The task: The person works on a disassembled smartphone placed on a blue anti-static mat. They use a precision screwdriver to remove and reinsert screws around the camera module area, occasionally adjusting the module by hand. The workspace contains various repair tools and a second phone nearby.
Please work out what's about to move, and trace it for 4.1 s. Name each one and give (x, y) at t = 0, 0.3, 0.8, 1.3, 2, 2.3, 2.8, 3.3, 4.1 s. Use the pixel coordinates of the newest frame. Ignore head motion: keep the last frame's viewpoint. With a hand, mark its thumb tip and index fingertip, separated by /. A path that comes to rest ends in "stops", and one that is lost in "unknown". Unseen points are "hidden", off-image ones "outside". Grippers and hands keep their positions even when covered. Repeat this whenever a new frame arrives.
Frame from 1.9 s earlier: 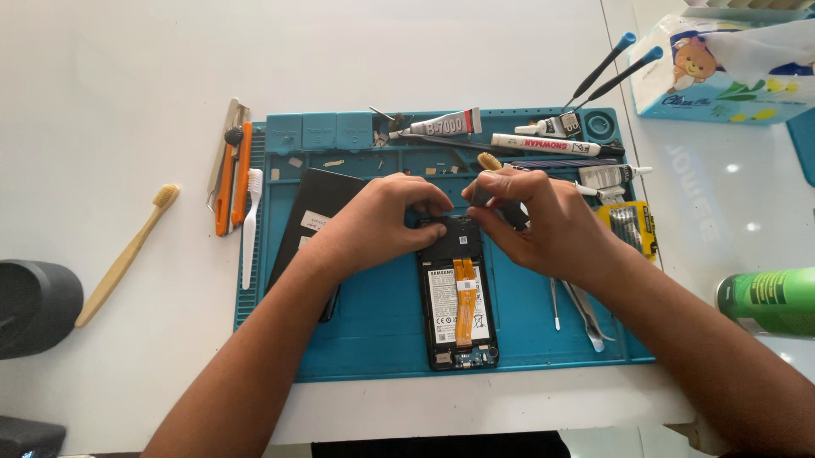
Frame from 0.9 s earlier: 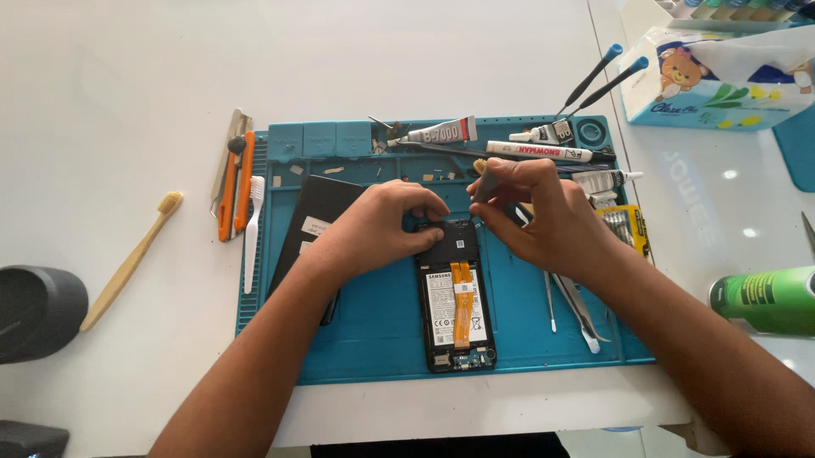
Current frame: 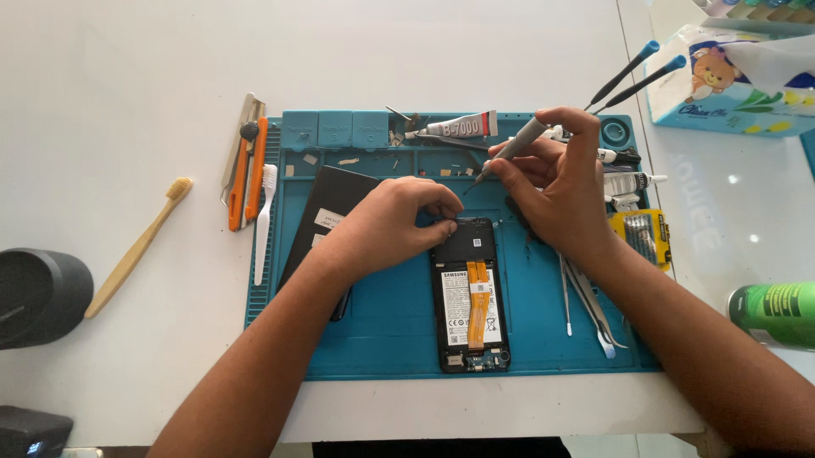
grey precision screwdriver: (513, 148) (526, 145) (522, 165) (522, 167) (522, 169) (515, 177) (510, 189) (540, 164) (549, 155)
left hand: (450, 228)/(461, 214) (449, 224)/(459, 209) (454, 222)/(464, 209) (455, 224)/(465, 214) (457, 223)/(462, 214) (459, 229)/(458, 224) (468, 236)/(458, 233) (471, 226)/(470, 223) (469, 217)/(474, 208)
right hand: (496, 167)/(538, 111) (503, 167)/(554, 107) (503, 187)/(556, 122) (503, 188)/(554, 127) (504, 192)/(555, 130) (498, 201)/(544, 138) (490, 212)/(528, 154) (515, 193)/(570, 138) (533, 170)/(592, 121)

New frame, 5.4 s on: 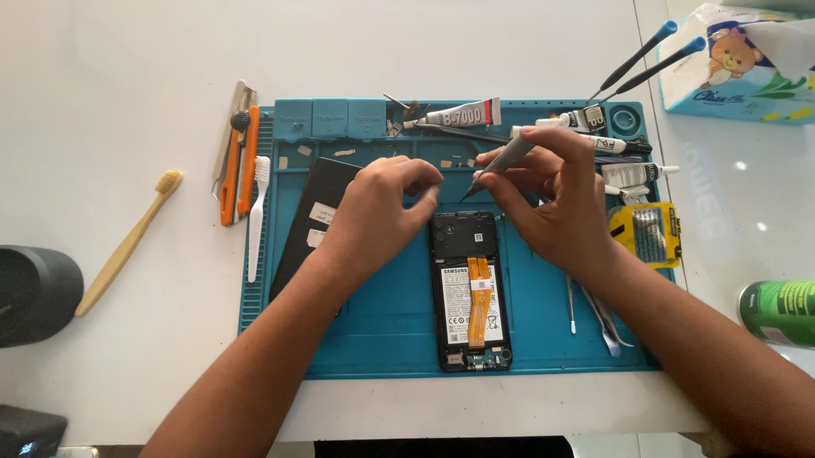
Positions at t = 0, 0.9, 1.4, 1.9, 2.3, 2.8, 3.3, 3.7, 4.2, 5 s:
grey precision screwdriver: (502, 160) (532, 156) (533, 160) (530, 170) (553, 172) (551, 172) (554, 171) (542, 193) (539, 196) (533, 205)
left hand: (435, 193)/(441, 185) (460, 211)/(464, 208) (464, 212)/(464, 207) (461, 211)/(467, 208) (467, 208)/(472, 202) (466, 209)/(471, 202) (489, 227)/(497, 223) (470, 234)/(502, 243) (469, 233)/(502, 243) (483, 237)/(501, 213)
right hand: (483, 188)/(520, 138) (514, 180)/(572, 132) (512, 186)/(575, 138) (509, 196)/(570, 152) (529, 190)/(614, 162) (528, 193)/(609, 164) (522, 204)/(583, 144) (518, 226)/(562, 175) (518, 226)/(558, 177) (518, 224)/(551, 181)

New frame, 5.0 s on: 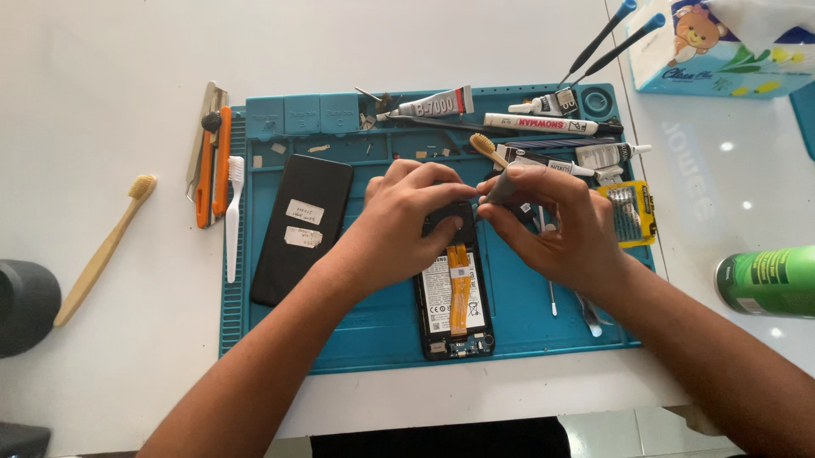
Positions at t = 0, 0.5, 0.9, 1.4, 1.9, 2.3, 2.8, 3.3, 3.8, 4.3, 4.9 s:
grey precision screwdriver: (500, 190) (491, 199) (489, 199) (484, 207) (486, 204) (494, 199) (491, 196) (494, 193) (555, 162) (553, 191) (554, 191)
left hand: (460, 226)/(476, 201) (453, 228)/(461, 190) (453, 229)/(458, 192) (453, 231)/(459, 193) (454, 230)/(459, 191) (453, 229)/(461, 190) (452, 227)/(460, 188) (452, 231)/(459, 191) (449, 225)/(457, 192) (443, 224)/(455, 192) (444, 220)/(454, 190)
right hand: (489, 210)/(515, 164) (477, 224)/(501, 167) (479, 224)/(497, 179) (469, 232)/(489, 193) (474, 220)/(495, 185) (474, 227)/(497, 184) (480, 216)/(499, 180) (479, 215)/(502, 171) (529, 193)/(590, 119) (538, 216)/(568, 156) (538, 215)/(572, 152)

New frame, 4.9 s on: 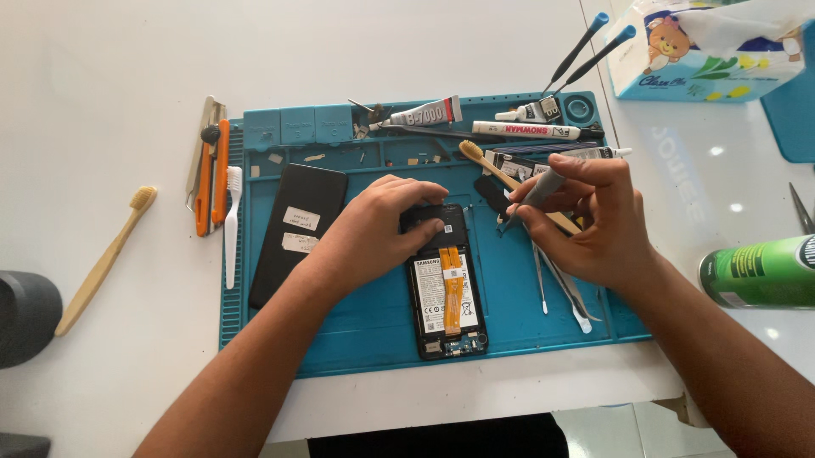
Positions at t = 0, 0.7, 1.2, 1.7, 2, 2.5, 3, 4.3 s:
grey precision screwdriver: (539, 192) (535, 200) (535, 202) (535, 205) (529, 210) (489, 206) (465, 168) (461, 167)
left hand: (436, 223)/(445, 195) (465, 253)/(477, 242) (471, 259)/(476, 252) (472, 257)/(472, 251) (469, 256)/(469, 250) (456, 234)/(451, 237) (432, 219)/(438, 218) (429, 215)/(444, 207)
right hand: (525, 216)/(554, 155) (520, 224)/(575, 172) (520, 226)/(575, 177) (516, 231)/(570, 181) (508, 241)/(559, 190) (474, 236)/(504, 182) (453, 200)/(474, 139) (456, 198)/(470, 142)

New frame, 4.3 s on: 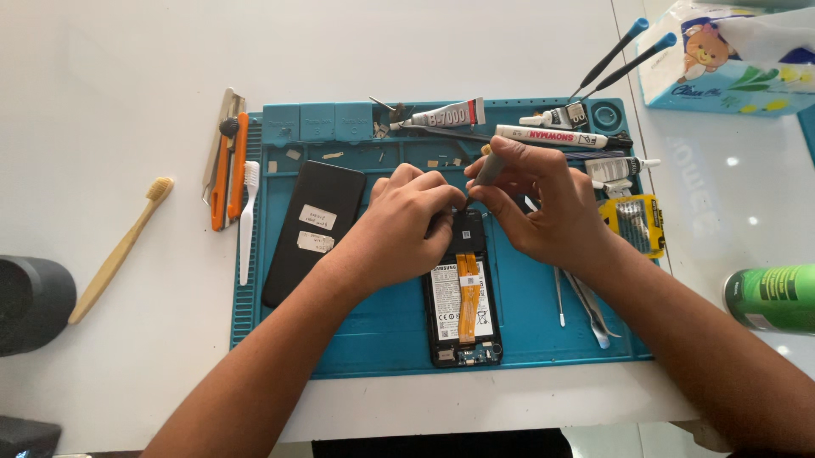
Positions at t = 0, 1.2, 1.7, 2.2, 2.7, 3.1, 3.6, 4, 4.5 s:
grey precision screwdriver: (486, 173) (476, 181) (474, 183) (470, 190) (483, 178) (483, 181) (479, 182) (508, 162) (570, 187)
right hand: (478, 204)/(499, 148) (472, 198)/(473, 155) (469, 207)/(473, 167) (466, 210)/(470, 174) (471, 196)/(490, 158) (469, 204)/(481, 157) (471, 200)/(480, 167) (493, 187)/(519, 130) (544, 215)/(582, 159)

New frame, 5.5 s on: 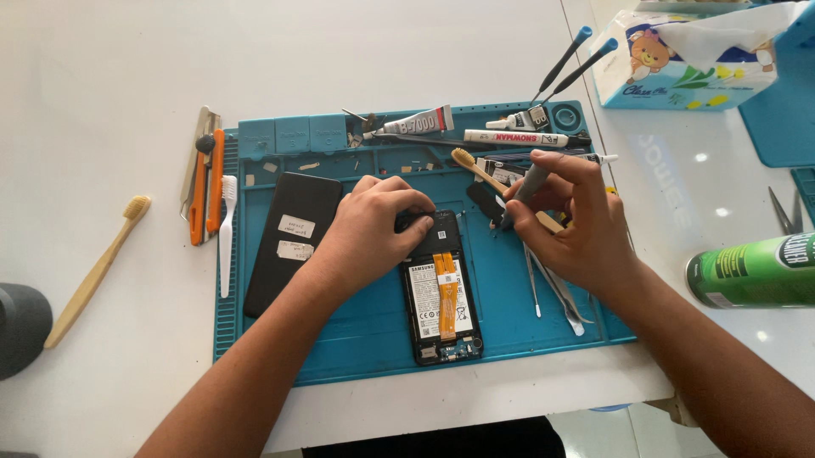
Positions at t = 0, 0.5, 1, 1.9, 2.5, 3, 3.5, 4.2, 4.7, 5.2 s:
grey precision screwdriver: (527, 186) (538, 183) (541, 189) (532, 202) (466, 184) (435, 166) (478, 157) (471, 165) (452, 162) (438, 167)
left hand: (428, 221)/(432, 211) (428, 227)/(435, 209) (475, 258)/(477, 244) (471, 253)/(471, 250) (439, 227)/(435, 226) (415, 215)/(417, 214) (412, 204)/(418, 208) (418, 207)/(420, 208) (415, 209)/(418, 208) (406, 214)/(421, 213)
right hand: (511, 212)/(536, 156) (516, 207)/(559, 145) (522, 211)/(574, 161) (513, 223)/(562, 177) (456, 214)/(478, 157) (428, 198)/(442, 141) (464, 180)/(513, 119) (455, 189)/(501, 138) (439, 193)/(469, 137) (429, 200)/(446, 144)

